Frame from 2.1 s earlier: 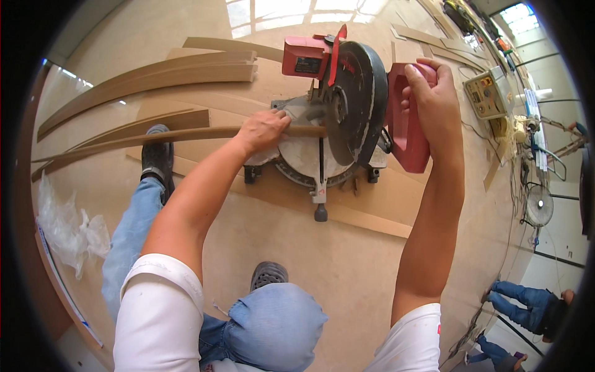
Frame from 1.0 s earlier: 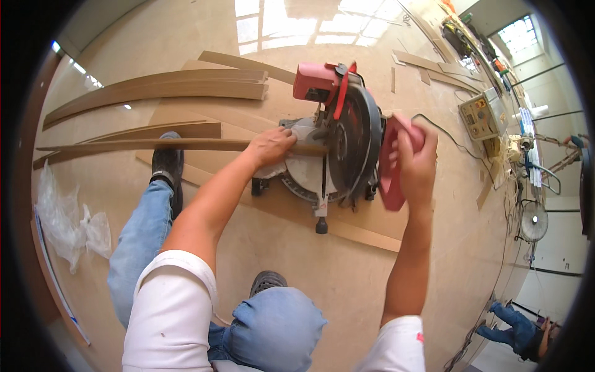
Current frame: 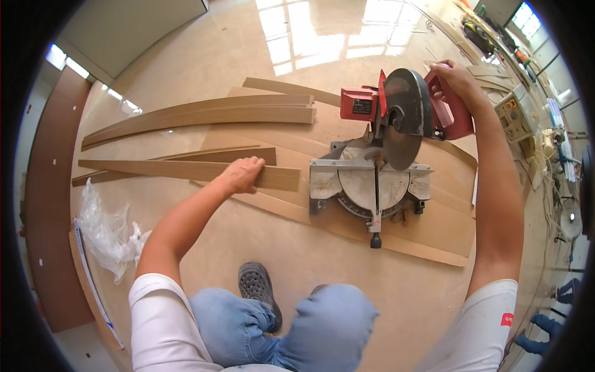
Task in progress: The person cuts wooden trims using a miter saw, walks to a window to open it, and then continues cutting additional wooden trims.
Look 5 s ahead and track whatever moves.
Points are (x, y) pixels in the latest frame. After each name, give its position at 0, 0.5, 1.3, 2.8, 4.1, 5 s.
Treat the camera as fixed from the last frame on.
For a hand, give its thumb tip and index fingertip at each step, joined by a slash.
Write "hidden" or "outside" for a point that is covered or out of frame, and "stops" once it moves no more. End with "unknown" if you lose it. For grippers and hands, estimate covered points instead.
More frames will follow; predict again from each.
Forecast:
long brown wooden trim: (181, 170) (192, 160) (242, 182) (170, 192) (185, 240) (196, 235)
left hand: (253, 187)/(258, 167) (234, 160)/(238, 149) (238, 188)/(241, 168) (245, 238)/(250, 221) (283, 292)/(286, 278) (202, 258)/(195, 264)
right hand: (431, 64)/(434, 70) (420, 60)/(423, 62) (430, 72)/(437, 73) (454, 66)/(451, 70) (292, 289)/(297, 277) (374, 303)/(375, 292)

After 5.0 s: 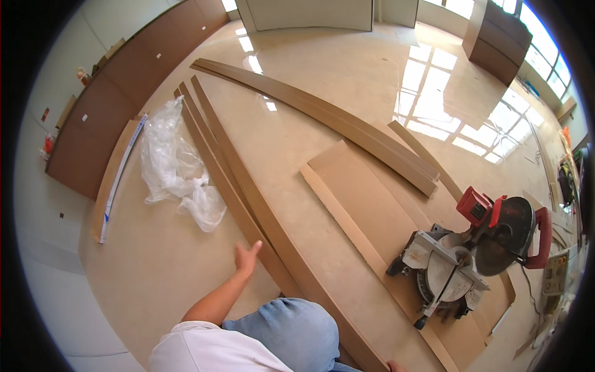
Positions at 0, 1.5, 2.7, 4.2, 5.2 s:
long brown wooden trim: (265, 219) (255, 215) (257, 214) (417, 371) (476, 298)
long brown wooden trim: (244, 212) (244, 217) (252, 218) (405, 369) (466, 296)
long brown wooden trim: (238, 218) (234, 220) (245, 222) outside (464, 302)
left hand: (259, 243)/(244, 242) (273, 279)/(270, 265) (236, 204)/(244, 210) (307, 235)/(323, 223) (413, 260)/(428, 248)
right hand: (377, 370)/(383, 361) (392, 368)/(393, 368) (384, 369)/(385, 370) outside (500, 333)/(503, 330)

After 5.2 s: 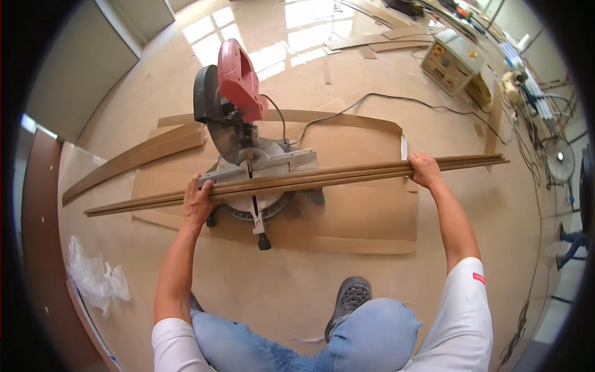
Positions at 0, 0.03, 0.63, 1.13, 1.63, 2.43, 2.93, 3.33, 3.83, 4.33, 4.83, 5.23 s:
long brown wooden trim: (311, 172) (310, 171) (287, 158) (296, 155) (284, 173) (397, 200) (398, 204) (401, 222) (437, 243) (452, 234) (468, 225) (447, 206)
long brown wooden trim: (311, 178) (310, 176) (288, 164) (297, 161) (283, 178) (394, 206) (395, 211) (397, 227) (433, 248) (448, 239) (465, 230) (452, 211)
long brown wooden trim: (311, 184) (310, 183) (290, 172) (299, 169) (283, 186) (389, 212) (389, 217) (391, 233) (426, 253) (443, 245) (462, 236) (457, 217)
left hand: (213, 204)/(207, 186) (212, 202)/(205, 181) (202, 192)/(201, 178) (202, 197)/(200, 181) (196, 192)/(197, 177) (220, 219)/(219, 203) (291, 214)/(300, 188) (313, 222)/(323, 211) (298, 249)/(301, 231) (348, 252)/(346, 236) (416, 250)/(403, 237) (403, 250)/(409, 233)
right hand: (412, 166)/(411, 161) (411, 165)/(411, 158) (399, 151)/(400, 139) (310, 171)/(308, 156) (307, 179)/(307, 173) (416, 207)/(417, 202) (428, 221)/(431, 213) (380, 231)/(381, 224) (434, 248)/(434, 245) (484, 239)/(483, 233) (442, 244)/(431, 240) (461, 210)/(453, 207)

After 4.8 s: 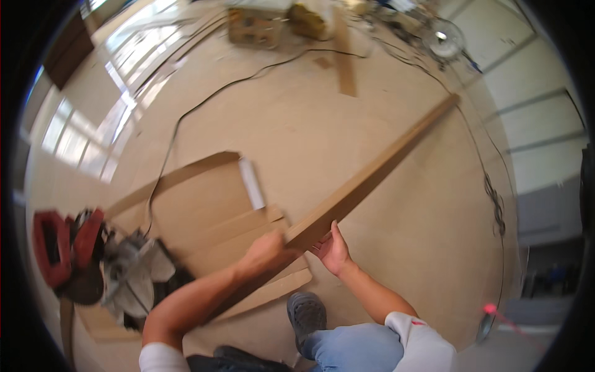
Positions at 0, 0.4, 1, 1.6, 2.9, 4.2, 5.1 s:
long brown wooden trim: (349, 191) (320, 175) (296, 161) (263, 191) stops
long brown wooden trim: (351, 194) (327, 176) (303, 163) (267, 196) stops
long brown wooden trim: (355, 199) (343, 175) (323, 157) (295, 187) (207, 214) (215, 214) (215, 216)
left hand: (301, 254)/(282, 245) (278, 272)/(272, 253) (173, 340)/(170, 338) (201, 291)/(191, 285) (124, 274)/(120, 274) (160, 326)/(163, 325) (181, 308)/(183, 310)
right hand: (337, 219)/(325, 219) (341, 167)/(332, 167) (290, 174)/(283, 156) (272, 210)/(254, 190) (179, 247)/(166, 235) stops

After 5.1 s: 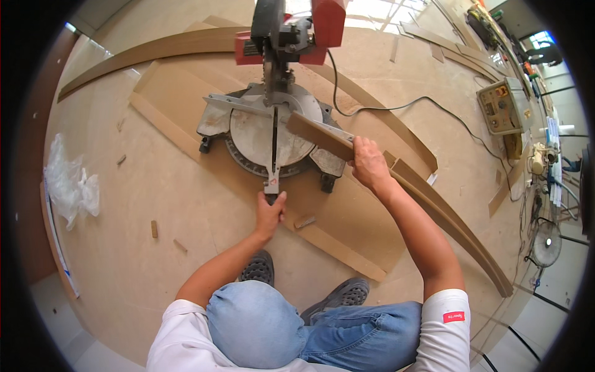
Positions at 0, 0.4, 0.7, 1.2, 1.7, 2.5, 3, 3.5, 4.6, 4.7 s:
red and grey miter saw: (277, 100) (270, 100) (267, 94) (265, 100) (263, 96) (264, 97) (260, 100) (259, 89) stops
long brown wooden trim: (414, 189) (415, 185) (419, 187) (416, 183) (417, 187) (418, 194) (392, 217) (395, 221) (390, 223) (390, 223)
left hand: (287, 192)/(278, 194) (315, 184)/(306, 191) (331, 178)/(318, 184) (329, 188)/(324, 193) (320, 194)/(312, 192) (318, 194)/(316, 202) (281, 210)/(281, 214) (314, 173)/(322, 158) (308, 160)/(311, 158) (307, 158)/(309, 156)
right hand: (354, 161)/(358, 146) (354, 163)/(357, 146) (357, 161)/(360, 143) (359, 157)/(362, 144) (356, 160)/(360, 147) (356, 158)/(357, 148) (325, 177)/(331, 169) (321, 177)/(331, 171) (315, 171)/(325, 166) (313, 170)/(324, 165)

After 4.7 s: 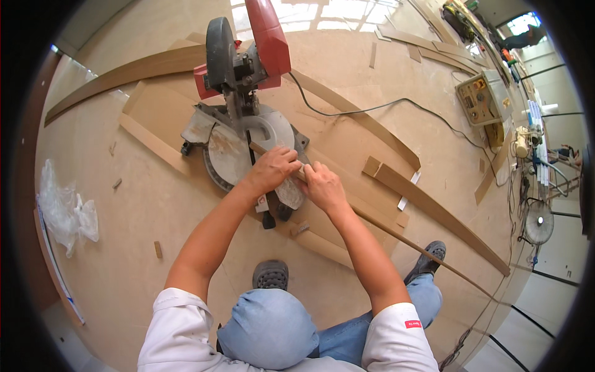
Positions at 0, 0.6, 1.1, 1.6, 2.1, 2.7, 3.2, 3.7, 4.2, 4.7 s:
red and grey miter saw: (244, 116) (244, 116) (244, 116) (244, 116) (243, 114) (256, 134) (256, 135) (262, 140) (276, 143) (252, 139)
left hand: (292, 170)/(294, 167) (292, 167)/(292, 166) (290, 167)/(293, 166) (273, 143)/(286, 132) outside (287, 48)/(263, 35) (286, 48)/(268, 37) (287, 60)/(276, 55) (296, 136)/(277, 107) (278, 124)/(259, 96)
right hand: (298, 180)/(309, 175) (298, 177)/(309, 172) (293, 176)/(306, 171) (294, 174)/(304, 170) (291, 173)/(300, 168) (288, 171)/(298, 168) (287, 170)/(298, 167) (296, 168)/(297, 169) (291, 167)/(291, 168) (286, 166)/(289, 168)

